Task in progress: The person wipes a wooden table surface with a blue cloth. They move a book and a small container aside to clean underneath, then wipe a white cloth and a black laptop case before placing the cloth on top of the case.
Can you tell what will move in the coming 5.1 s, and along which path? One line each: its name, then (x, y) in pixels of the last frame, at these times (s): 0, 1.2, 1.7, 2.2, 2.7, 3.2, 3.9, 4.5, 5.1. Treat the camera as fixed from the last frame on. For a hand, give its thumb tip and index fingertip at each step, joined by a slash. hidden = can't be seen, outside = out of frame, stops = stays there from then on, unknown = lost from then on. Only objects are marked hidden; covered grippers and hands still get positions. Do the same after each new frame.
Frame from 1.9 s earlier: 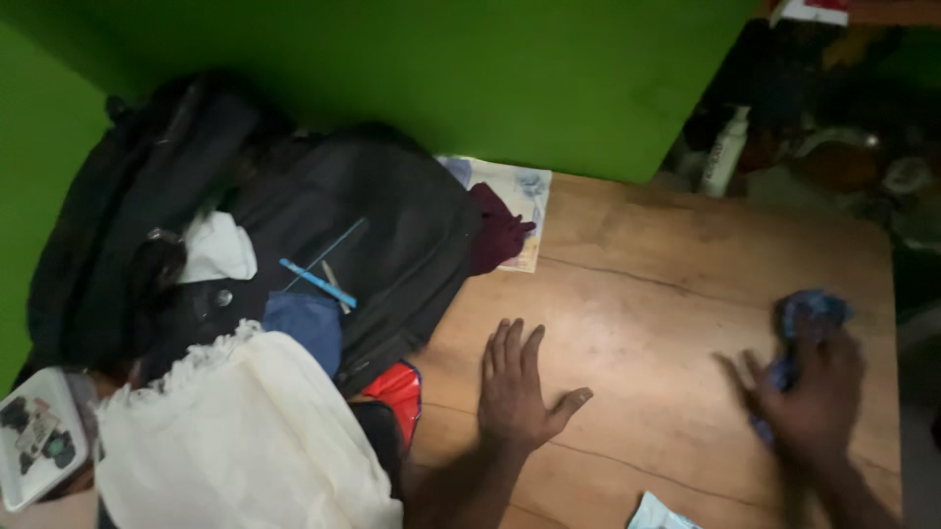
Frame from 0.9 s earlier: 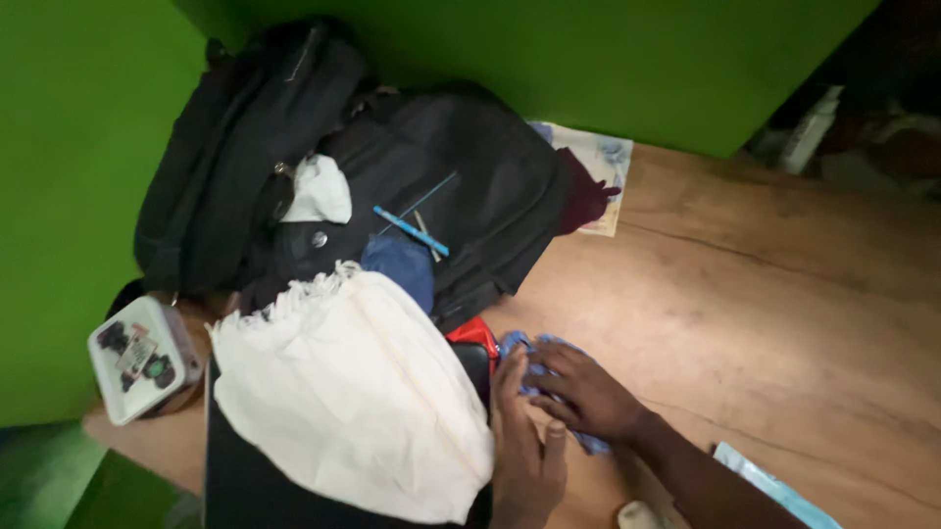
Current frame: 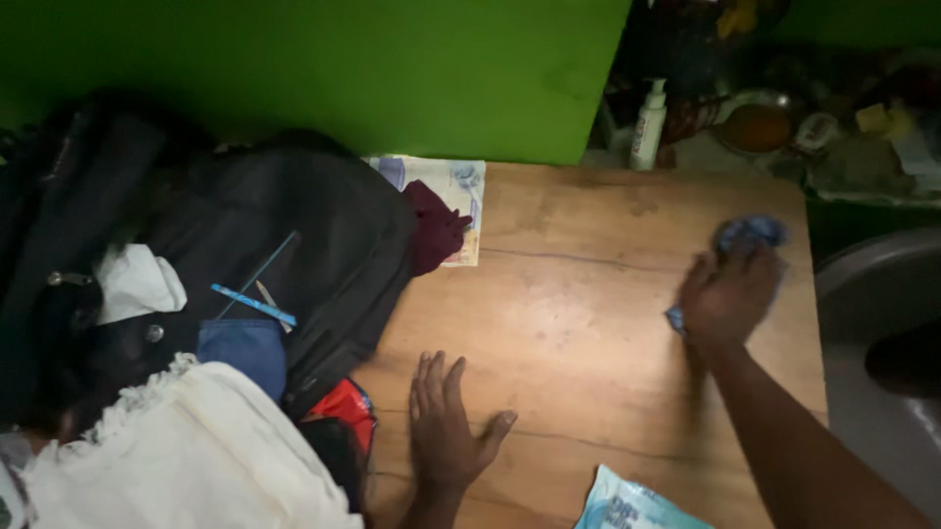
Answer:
blue checked cloth: (735, 257) (792, 349) (671, 348) (657, 347) (660, 336) (515, 302) (550, 242) (631, 228) (727, 271)
right hand: (701, 254)/(741, 240) (737, 374)/(771, 337) (635, 372)/(652, 342) (638, 364)/(647, 336) (630, 361)/(655, 328) (497, 339)/(496, 298) (518, 269)/(537, 234) (589, 254)/(606, 213) (677, 285)/(725, 263)

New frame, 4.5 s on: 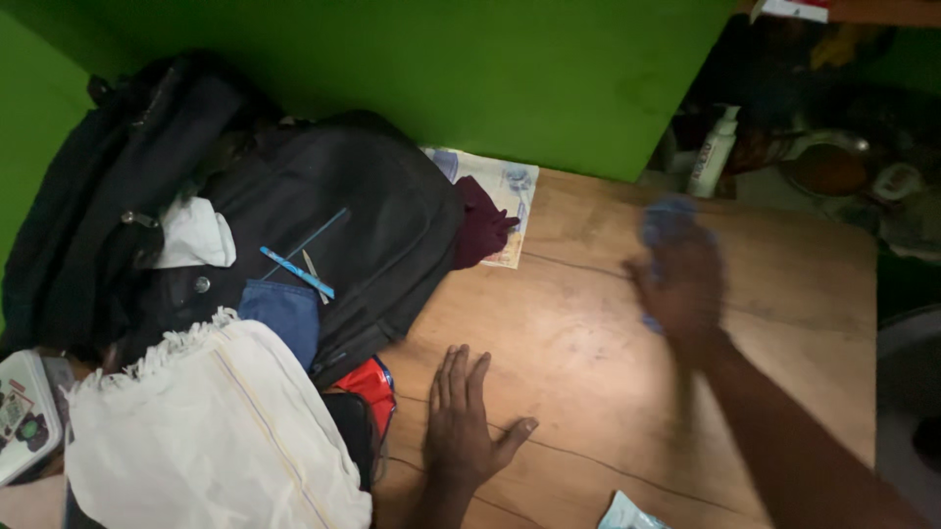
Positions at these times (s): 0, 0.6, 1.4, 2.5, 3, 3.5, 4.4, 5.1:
blue checked cloth: (670, 242) (766, 297) (585, 303) (586, 363) (591, 352) (588, 342) (569, 311) (624, 299)
right hand: (623, 264)/(646, 224) (710, 305)/(766, 288) (554, 333)/(570, 295) (552, 363)/(562, 347) (560, 350)/(578, 316) (559, 336)/(575, 315) (555, 330)/(577, 298) (573, 312)/(611, 284)

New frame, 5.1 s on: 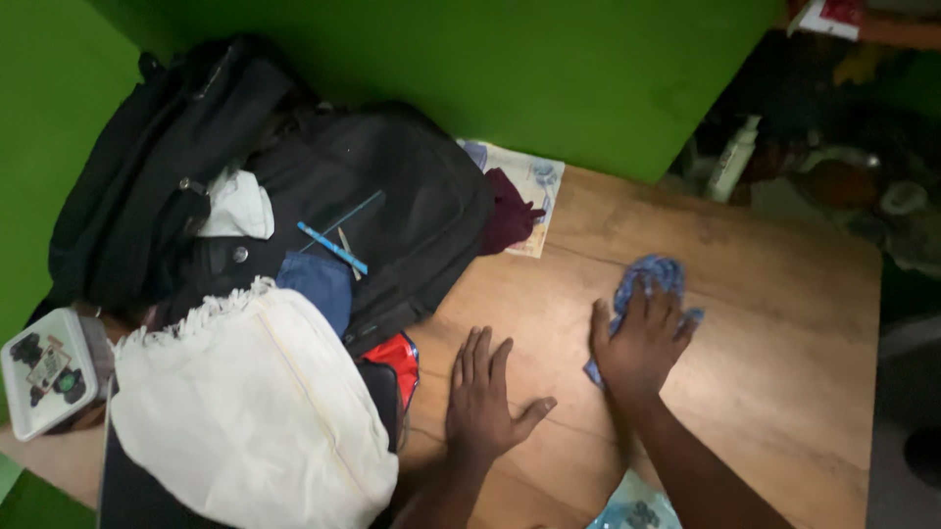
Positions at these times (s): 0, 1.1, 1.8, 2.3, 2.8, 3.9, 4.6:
blue checked cloth: (647, 298) (505, 508) (479, 473) (485, 475) (494, 437) (503, 416) (503, 441)
blue wet wipes pack: (635, 507) (635, 507) (635, 507) outside (717, 513) (844, 304) (844, 304)
left hand: (554, 400)/(506, 337) (539, 455)/(521, 391) (476, 482)/(487, 428) (482, 514)/(487, 421) (512, 515)/(498, 375) (530, 512)/(505, 363) (509, 510)/(518, 401)
right hand: (595, 307)/(634, 283) (507, 440)/(514, 414) outside outside outside/(799, 526) (764, 525)/(771, 487) outside

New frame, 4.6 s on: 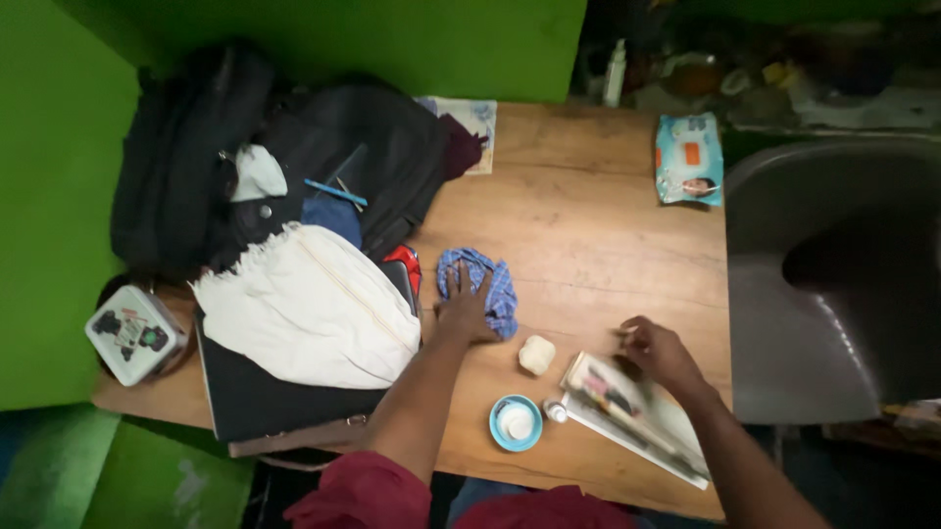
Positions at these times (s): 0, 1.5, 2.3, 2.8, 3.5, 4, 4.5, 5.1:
blue checked cloth: (481, 289) (480, 310) (468, 311) stops
colorful magazine: (632, 417) (634, 431) (645, 329) (645, 359) (692, 365) (674, 322) (695, 348) (634, 328)
left hand: (497, 341)/(487, 272) (491, 357)/(470, 304) (621, 336)/(611, 313) (629, 335)/(626, 299) (637, 320)/(628, 296) (630, 303)/(638, 281) (582, 331)/(599, 333) (575, 314)/(570, 283)
right hand: (621, 355)/(621, 331) (630, 450)/(643, 393) (676, 335)/(665, 317) (682, 321)/(638, 321) (718, 311)/(663, 296) (772, 339)/(715, 272) (712, 334)/(712, 336) (739, 306)/(744, 267)

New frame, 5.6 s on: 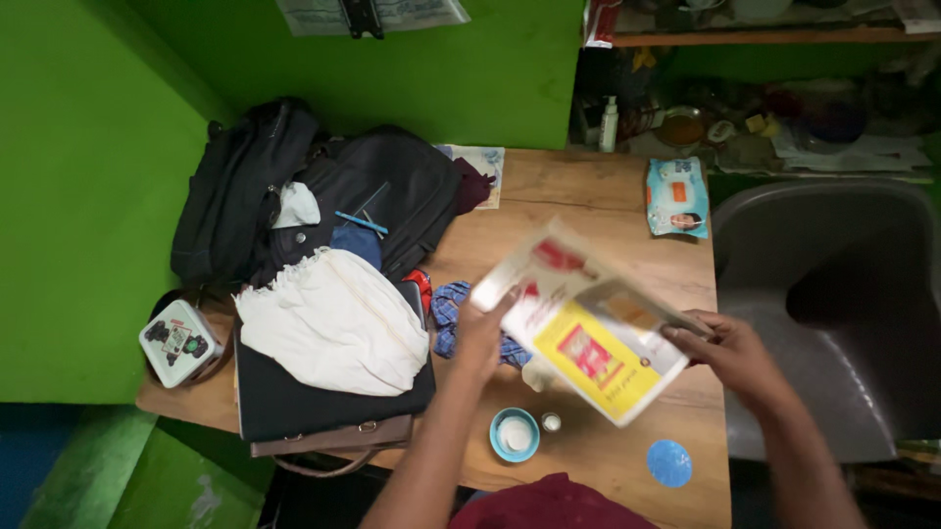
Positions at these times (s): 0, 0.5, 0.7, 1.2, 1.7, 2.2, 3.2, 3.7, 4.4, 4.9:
colorful magazine: (588, 322) (598, 304) (600, 317) (610, 324) (593, 295) (577, 263) (599, 216) (599, 197) stops
left hand: (519, 290)/(514, 268) (524, 293)/(533, 285) (526, 313)/(530, 303) (538, 310)/(545, 303) (504, 291)/(506, 276) (519, 294)/(515, 279) (532, 326)/(501, 251) (532, 328)/(502, 254) (528, 301)/(502, 253) (486, 371)/(480, 319)
right hand: (672, 334)/(662, 329) (676, 316)/(670, 305) (684, 332)/(681, 323) (686, 326)/(680, 322) (673, 317)/(666, 309) (605, 310)/(607, 302) (573, 268)/(583, 238) (579, 252)/(585, 222) (599, 341)/(597, 324) (548, 381)/(534, 346)

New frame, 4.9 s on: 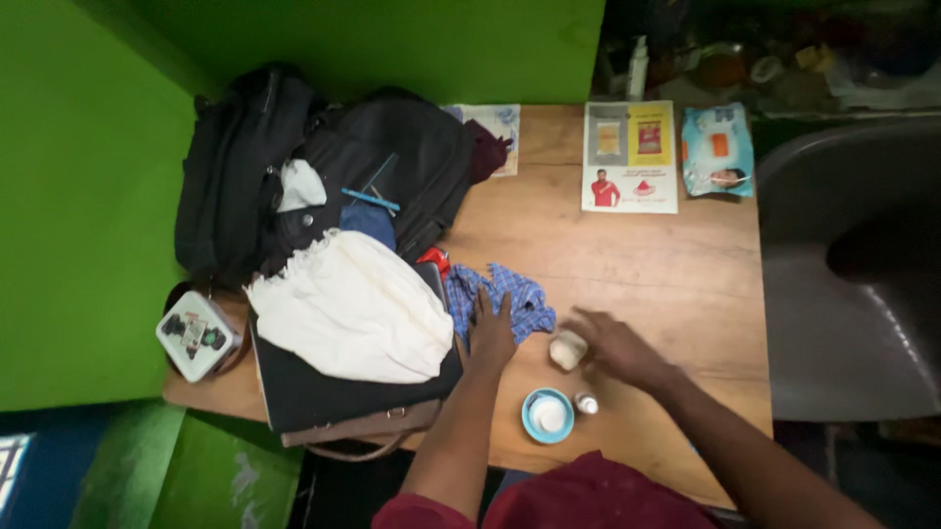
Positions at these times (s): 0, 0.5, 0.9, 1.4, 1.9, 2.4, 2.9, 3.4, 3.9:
blue checked cloth: (498, 301) (497, 299) (505, 295) (498, 290) (487, 286) (615, 307) (560, 284) (707, 258) (625, 280)
off-white ball: (568, 348) (593, 324) (590, 190) (549, 106) (553, 115) stops
left hand: (514, 347)/(505, 294) (514, 342)/(508, 273) (513, 303)/(517, 276) (515, 301)/(515, 274) (519, 369)/(524, 285) (586, 314)/(587, 271) (548, 296)/(538, 261) (556, 299)/(538, 262) (556, 302)/(539, 264)
right hand: (582, 356)/(565, 321) (589, 340)/(595, 303) (578, 198)/(602, 177) (533, 133)/(561, 97) (523, 299)/(506, 280) (663, 308)/(662, 281) (564, 318)/(557, 292) (700, 279)/(715, 256) (619, 303)/(620, 282)

